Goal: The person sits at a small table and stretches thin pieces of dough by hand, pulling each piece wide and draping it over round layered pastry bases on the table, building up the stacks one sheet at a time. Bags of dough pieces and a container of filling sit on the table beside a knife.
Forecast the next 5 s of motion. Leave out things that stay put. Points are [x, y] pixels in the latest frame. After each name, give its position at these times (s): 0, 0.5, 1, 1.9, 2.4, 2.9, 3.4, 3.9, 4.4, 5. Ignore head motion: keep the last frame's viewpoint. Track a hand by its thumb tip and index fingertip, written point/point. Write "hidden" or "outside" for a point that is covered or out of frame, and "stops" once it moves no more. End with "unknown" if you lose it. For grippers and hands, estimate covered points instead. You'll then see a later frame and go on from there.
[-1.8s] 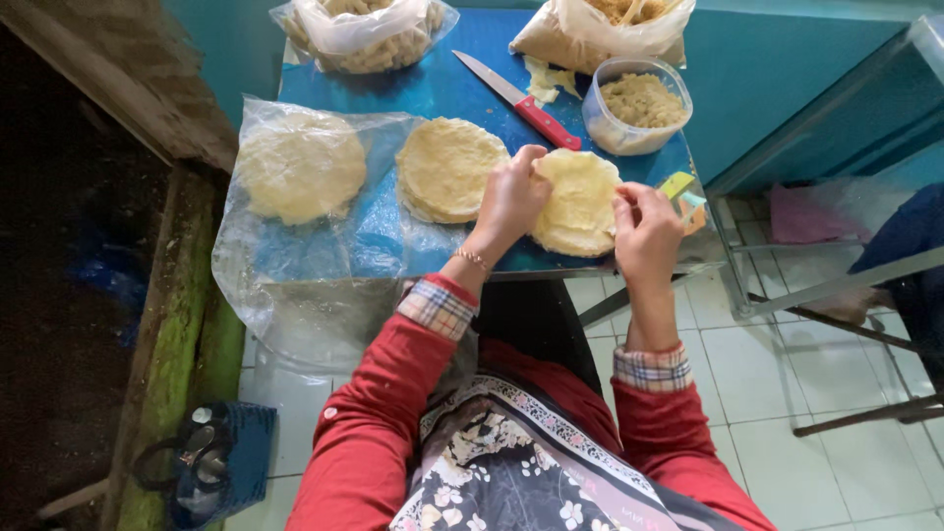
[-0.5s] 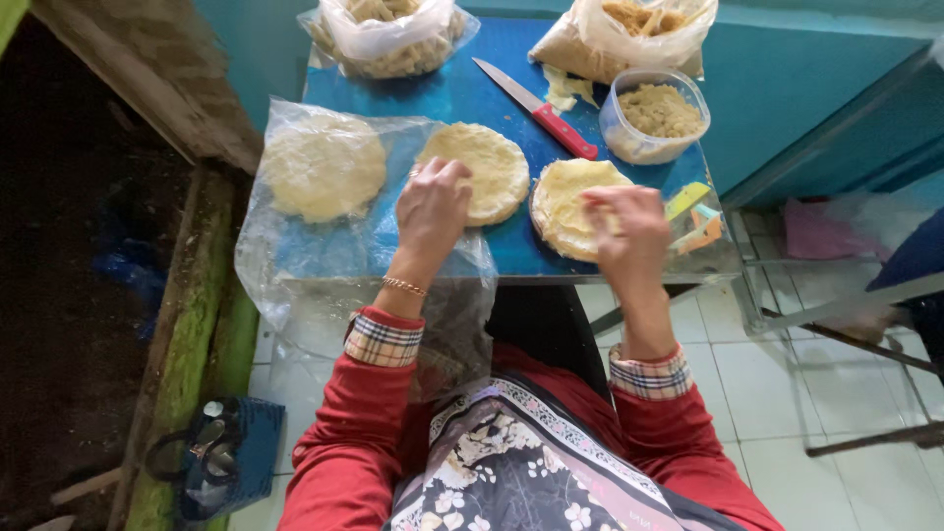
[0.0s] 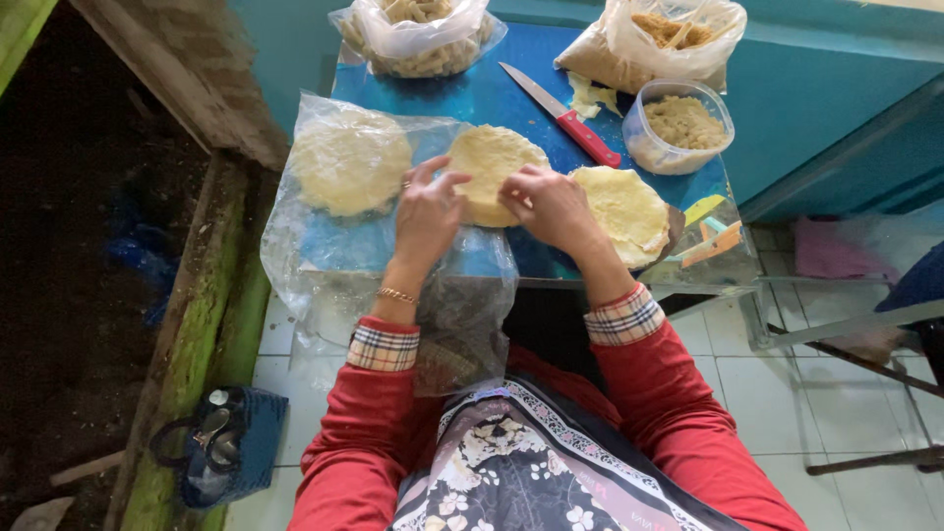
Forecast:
thin round dough sheet: hidden hidden hidden [568, 301] [599, 274] [640, 278] [600, 197] [611, 206] [609, 214] [609, 214]
thin round dough sheet: [491, 173] [487, 167] [519, 202] [540, 291] [498, 270] [467, 288] [440, 284] [437, 281] [540, 287] [557, 316]
left hand: [461, 199]/[463, 177] [487, 170]/[465, 168] [513, 196]/[520, 204] [524, 263]/[533, 243] [461, 250]/[465, 245] [418, 263]/[424, 256] [410, 264]/[414, 258] [414, 260]/[418, 258] [520, 295]/[525, 285] [517, 306]/[531, 297]
right hand: [503, 198]/[507, 197] [511, 144]/[511, 143] [562, 186]/[554, 186] [569, 269]/[564, 256] [655, 239]/[651, 224] [711, 238]/[685, 221] [591, 215]/[595, 199] [602, 245]/[600, 232] [594, 303]/[586, 256] [606, 290]/[596, 288]

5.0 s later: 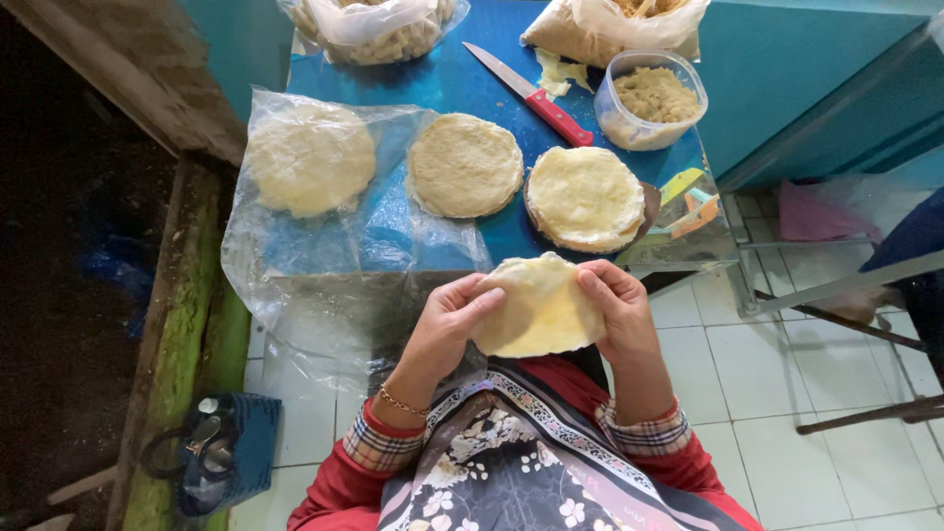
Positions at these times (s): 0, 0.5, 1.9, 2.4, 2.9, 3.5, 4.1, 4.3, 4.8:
thin round dough sheet: [537, 305] [563, 314] [543, 333] [533, 322] [537, 332] [495, 337] [505, 313] [514, 311] [529, 318]
left hand: [497, 296]/[511, 286] [539, 315]/[540, 283] [533, 316]/[535, 317] [537, 325]/[533, 322] [533, 318]/[528, 307] [495, 297]/[493, 306] [465, 275]/[468, 281] [468, 281]/[468, 287] [502, 328]/[511, 302]
right hand: [587, 273]/[577, 272] [570, 297]/[563, 276] [558, 307]/[549, 307] [552, 311]/[543, 313] [553, 315]/[546, 320] [585, 373]/[536, 305] [541, 326]/[531, 321] [563, 309]/[548, 305] [568, 303]/[563, 293]

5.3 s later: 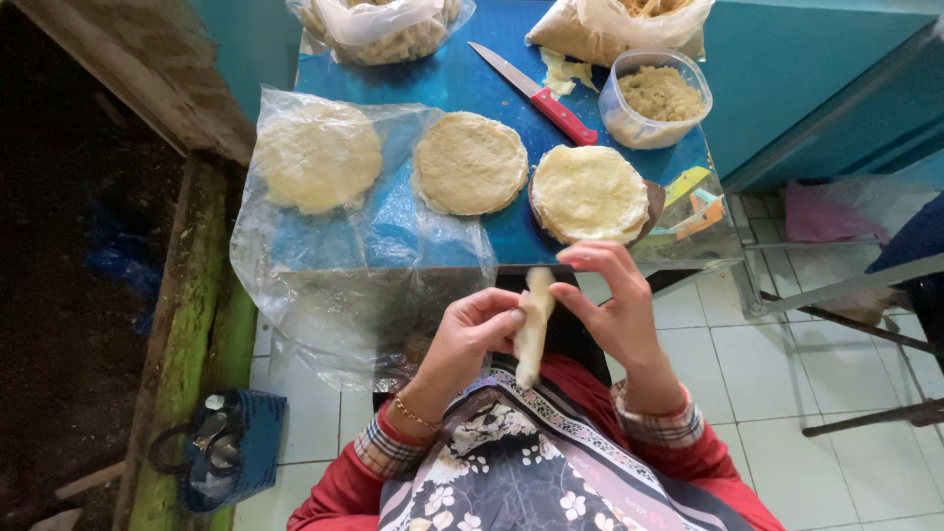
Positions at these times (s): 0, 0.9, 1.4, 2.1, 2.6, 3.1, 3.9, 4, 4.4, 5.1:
thin round dough sheet: [533, 326] [532, 319] [539, 334] [531, 327] [530, 324] [530, 336] [521, 327] [522, 334] [519, 314] [513, 331]
left hand: [517, 313]/[525, 306] [525, 322]/[531, 311] [522, 323]/[527, 321] [529, 328]/[528, 324] [523, 324]/[519, 323] [517, 332]/[511, 331] [512, 317]/[511, 315] [516, 321]/[514, 316] [522, 324]/[514, 318] [511, 317]/[505, 313]
right hand: [557, 287]/[570, 260] [538, 334]/[545, 315] [543, 322]/[541, 310] [547, 326]/[545, 315] [543, 322]/[542, 317] [542, 323]/[542, 315] [537, 322]/[531, 300] [530, 326]/[527, 309] [527, 337]/[534, 316] [528, 325]/[527, 321]

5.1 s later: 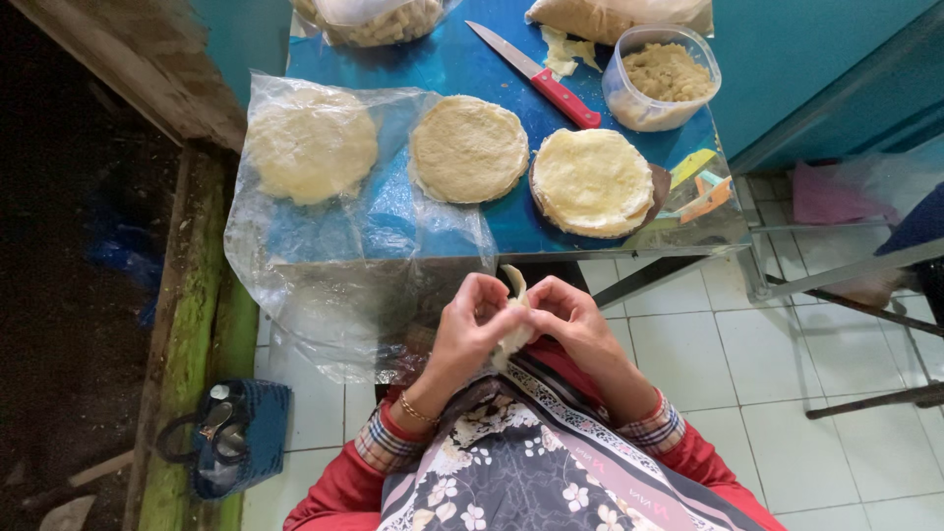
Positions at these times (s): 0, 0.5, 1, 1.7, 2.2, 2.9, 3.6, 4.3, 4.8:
thin round dough sheet: [515, 320] [514, 318] [517, 312] [527, 317] [530, 319] [500, 305] [445, 295] [394, 292] [395, 292]
thin round dough sheet: hidden hidden hidden hidden [551, 319] [571, 294] [608, 278] [592, 116] [584, 164]
left hand: [513, 306]/[507, 302] [511, 307]/[515, 297] [507, 307]/[517, 304] [508, 296]/[513, 291] [501, 306]/[511, 299] [462, 289]/[471, 299] [380, 276]/[393, 277] [367, 272]/[373, 273] [367, 269]/[374, 268]
right hand: [530, 314]/[530, 309] [529, 310]/[525, 299] [523, 322]/[537, 306] [546, 297]/[550, 279] [560, 283]/[550, 286] [611, 259]/[605, 261] [684, 243]/[654, 240] [576, 143]/[582, 138] [592, 196]/[594, 186]

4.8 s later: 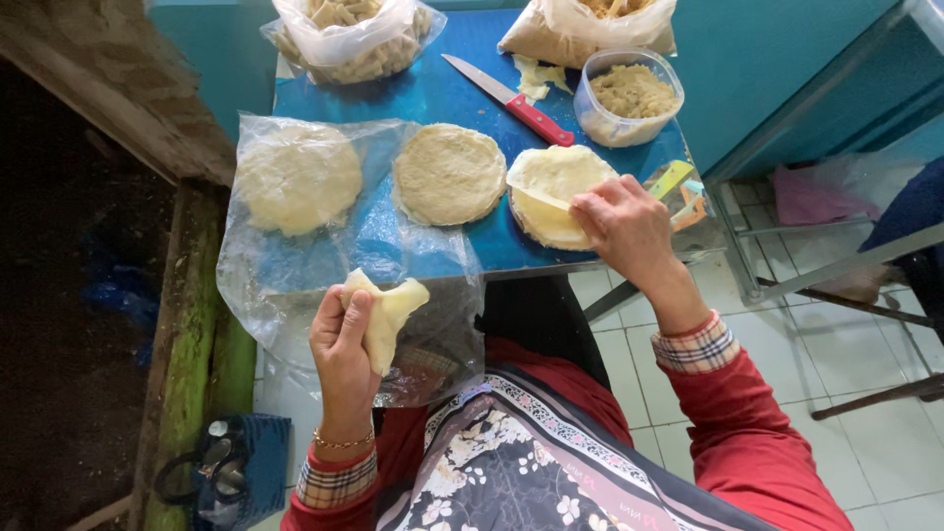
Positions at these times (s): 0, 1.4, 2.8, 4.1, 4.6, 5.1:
thin round dough sheet: [386, 316] [561, 269] [564, 191] stops
left hand: [358, 295]/[365, 293] [560, 265]/[550, 263] [524, 163]/[520, 154] [535, 179]/[528, 157] [548, 224]/[546, 220] [543, 224]/[544, 223]
right hand: [573, 212]/[574, 201] [590, 264]/[587, 256] [593, 160]/[595, 147] [610, 172]/[618, 155] [596, 223]/[599, 215] [603, 226]/[603, 219]

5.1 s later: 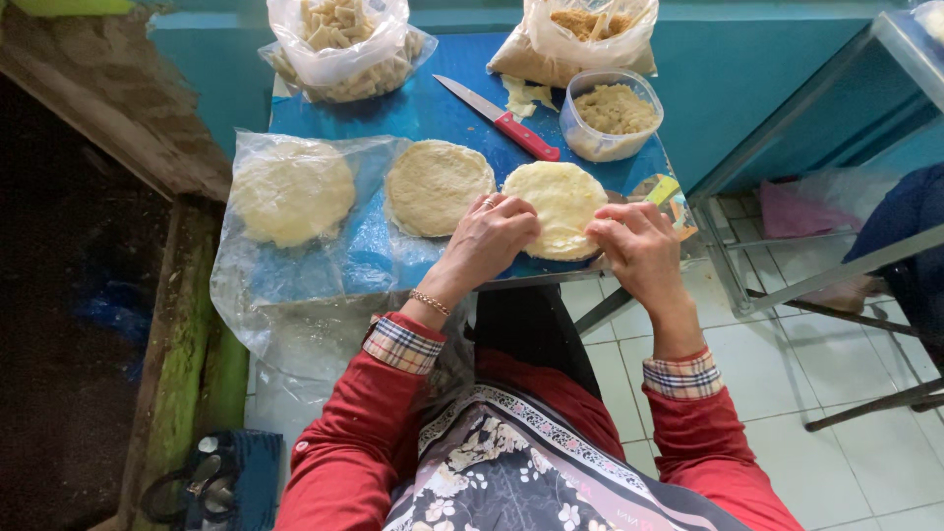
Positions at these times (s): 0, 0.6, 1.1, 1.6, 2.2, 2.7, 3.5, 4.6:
left hand: [532, 236]/[532, 235] [528, 214]/[513, 180] [527, 219]/[525, 188] [517, 225]/[534, 205] [462, 207]/[457, 209] [472, 176]/[473, 172] [451, 158]/[458, 153] [426, 153]/[423, 160]
right hand: [590, 237]/[590, 231] [596, 202]/[613, 198] [595, 201]/[609, 202] [566, 237]/[575, 191] [491, 233]/[491, 218] [517, 222]/[511, 212] [504, 204]/[506, 178] [482, 193]/[468, 184]

